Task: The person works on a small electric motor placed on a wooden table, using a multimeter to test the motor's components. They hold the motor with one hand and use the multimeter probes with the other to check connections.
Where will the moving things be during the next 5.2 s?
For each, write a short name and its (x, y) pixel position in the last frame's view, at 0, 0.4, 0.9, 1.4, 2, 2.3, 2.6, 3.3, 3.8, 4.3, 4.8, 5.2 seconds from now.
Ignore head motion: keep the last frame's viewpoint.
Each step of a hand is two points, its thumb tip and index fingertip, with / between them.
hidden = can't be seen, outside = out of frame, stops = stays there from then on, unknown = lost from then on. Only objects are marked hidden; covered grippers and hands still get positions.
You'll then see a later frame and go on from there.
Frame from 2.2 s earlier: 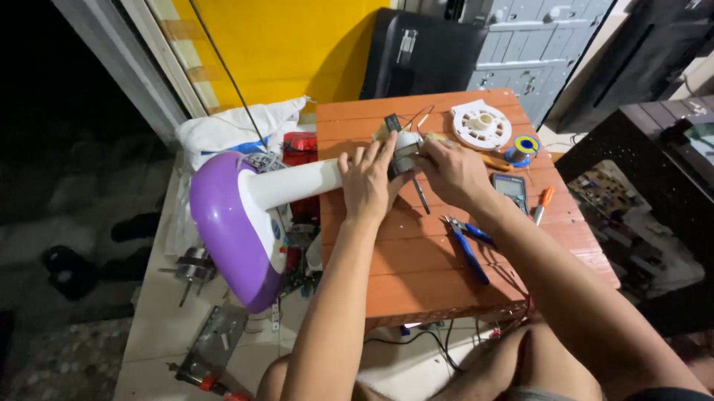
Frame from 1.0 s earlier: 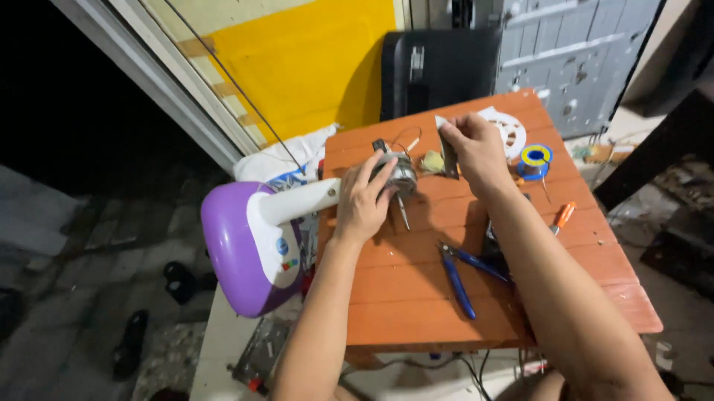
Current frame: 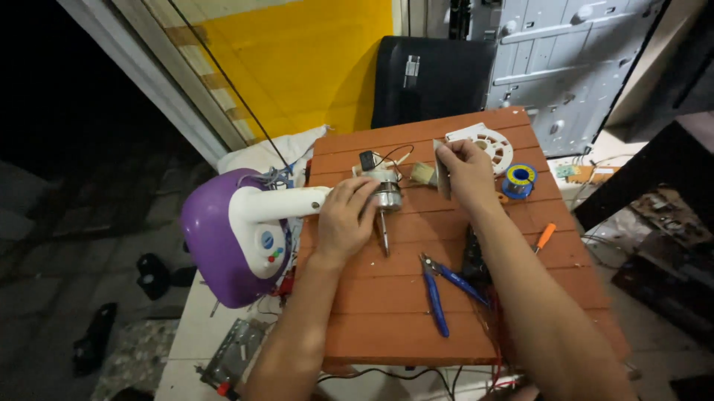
flat metal blade: (442, 169) (440, 172) (438, 178) (451, 171) (375, 185) hidden hidden hidden hidden hidden hidden hidden
left hand: (379, 197)/(379, 182) (377, 196)/(367, 176) (390, 204)/(367, 166) (388, 210)/(364, 170) (378, 213)/(366, 169) (371, 211)/(355, 172) (368, 208)/(358, 172) (379, 206)/(364, 171) (369, 208)/(364, 171) (383, 207)/(366, 171) stops
right hand: (442, 146)/(444, 152) (435, 154)/(436, 154) (433, 160)/(435, 159) (439, 152)/(442, 152) (384, 185)/(392, 193) (384, 187)/(393, 192) (396, 189)/(404, 194) (384, 199)/(393, 207) (388, 195)/(399, 201) (378, 198)/(388, 205) (379, 189)/(388, 195) (389, 196)/(396, 202)

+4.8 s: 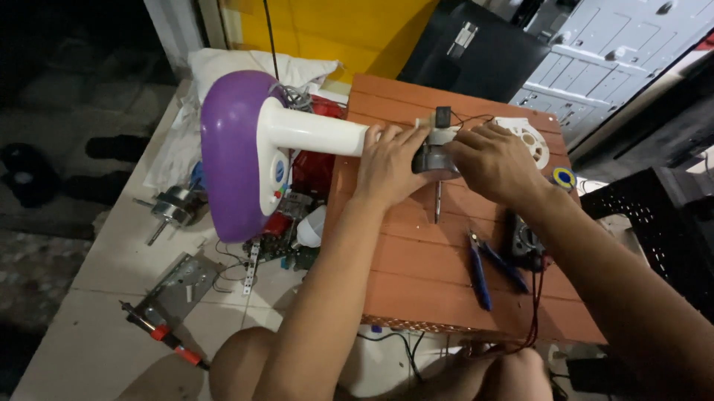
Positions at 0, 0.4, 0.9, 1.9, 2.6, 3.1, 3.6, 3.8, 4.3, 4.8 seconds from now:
purple and white fan body with exposed motor: (306, 131) (306, 128) (307, 131) (308, 129) (307, 131) (308, 130) (308, 131) (310, 129) (313, 128) (332, 126)
left hand: (448, 174)/(430, 128) (449, 173)/(433, 128) (448, 172)/(433, 129) (447, 175)/(433, 130) (450, 177)/(433, 129) (450, 175)/(435, 130) (444, 181)/(433, 131) (454, 181)/(434, 130) (453, 179)/(433, 127) (454, 154)/(432, 129)
right hand: (452, 151)/(458, 159) (457, 160)/(459, 169) (458, 154)/(460, 161) (456, 168)/(460, 178) (456, 152)/(466, 160) (456, 159)/(457, 168) (458, 156)/(461, 165) (457, 165)/(462, 174) (495, 137)/(494, 132) (493, 142)/(493, 135)

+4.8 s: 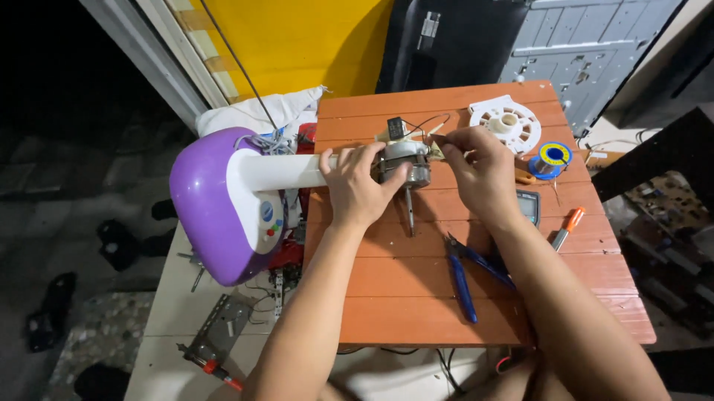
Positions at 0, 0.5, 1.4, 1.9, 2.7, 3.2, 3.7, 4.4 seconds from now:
purple and white fan body with exposed motor: (281, 172) (284, 166) (281, 164) (284, 164) (291, 174) (284, 184) (291, 183) (275, 173)
flat metal blade: (442, 141) (433, 146) (414, 179) (446, 143) (528, 263) (594, 359) (647, 361) hidden
orange-handled paintbrush: (518, 175) (518, 175) (518, 175) (518, 175) (518, 175) (518, 175) (518, 175) (470, 160)
left hand: (410, 166)/(384, 146) (413, 181)/(385, 140) (415, 190)/(386, 142) (418, 192)/(385, 141) (409, 178)/(413, 155) (378, 169)/(380, 155) (389, 165)/(370, 134) (383, 169)/(373, 150)
right hand: (448, 145)/(445, 138) (445, 148)/(439, 140) (418, 175)/(416, 169) (452, 144)/(456, 132) outside (598, 363)/(593, 330) (660, 368)/(669, 341) (485, 175)/(490, 165)

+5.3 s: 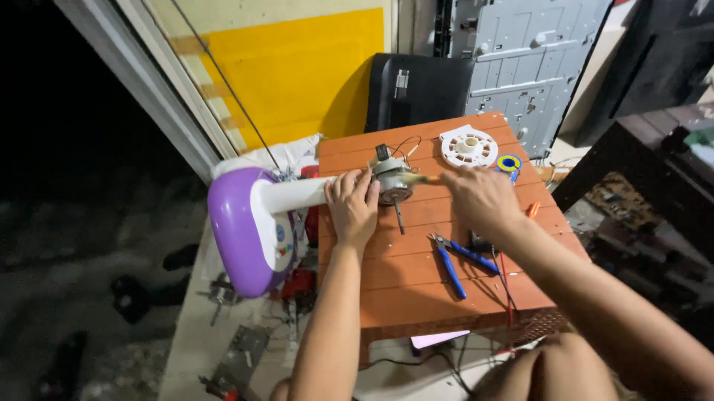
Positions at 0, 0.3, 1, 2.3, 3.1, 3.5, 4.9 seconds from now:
purple and white fan body with exposed motor: (293, 195) (293, 196) (298, 195) (308, 180) (304, 193) (307, 194) (310, 186)
flat metal blade: hidden hidden (522, 257) (435, 146) (409, 177) stops
orange-handled paintbrush: (435, 179) (451, 188) (472, 170) stops
left hand: (377, 182)/(370, 170) (377, 184)/(369, 173) (373, 184)/(370, 172) (400, 192)/(372, 165) (402, 192)/(370, 165) (406, 193)/(373, 164) (403, 200)/(373, 164)
right hand: (464, 196)/(453, 185) (467, 191)/(462, 195) (531, 257)/(541, 240) (436, 148)/(440, 147) (412, 185)/(412, 178) (408, 180)/(411, 174) (416, 175)/(416, 171)

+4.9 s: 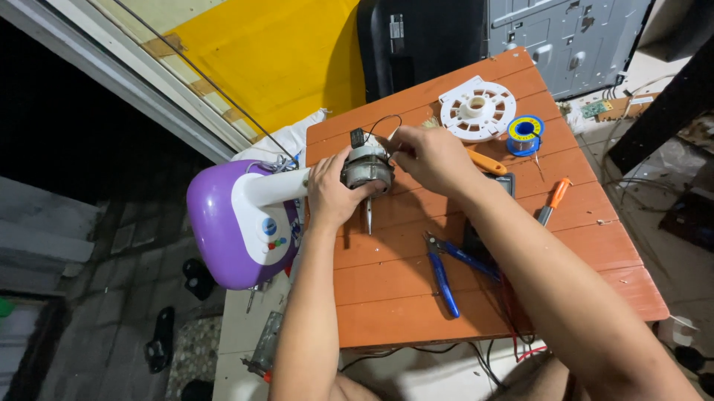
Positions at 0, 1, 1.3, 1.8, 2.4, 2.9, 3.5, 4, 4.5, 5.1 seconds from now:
flat metal blade: (390, 154) (378, 165) (380, 166) (380, 164) (377, 162) (378, 166) (378, 166) (384, 160) (384, 162) (379, 165)
right hand: (398, 156)/(398, 151) (393, 176)/(391, 176) (392, 175)/(390, 174) (390, 174)/(393, 166) (392, 169)/(387, 167) (388, 173)/(391, 175) (388, 179)/(390, 180) (401, 181)/(393, 163) (392, 171)/(396, 168) (388, 174)/(393, 175)

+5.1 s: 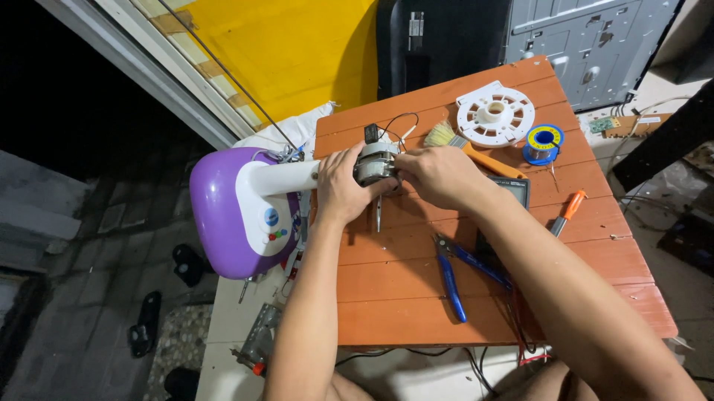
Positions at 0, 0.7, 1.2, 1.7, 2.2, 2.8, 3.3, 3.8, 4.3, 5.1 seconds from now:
right hand: (402, 174)/(406, 175) (401, 176)/(402, 179) (402, 173)/(405, 171) (401, 174)/(406, 174) (403, 178)/(410, 175) (402, 181)/(406, 178) (401, 174)/(402, 178) (404, 172)/(406, 171) (400, 175)/(403, 176) (406, 162)/(409, 157)

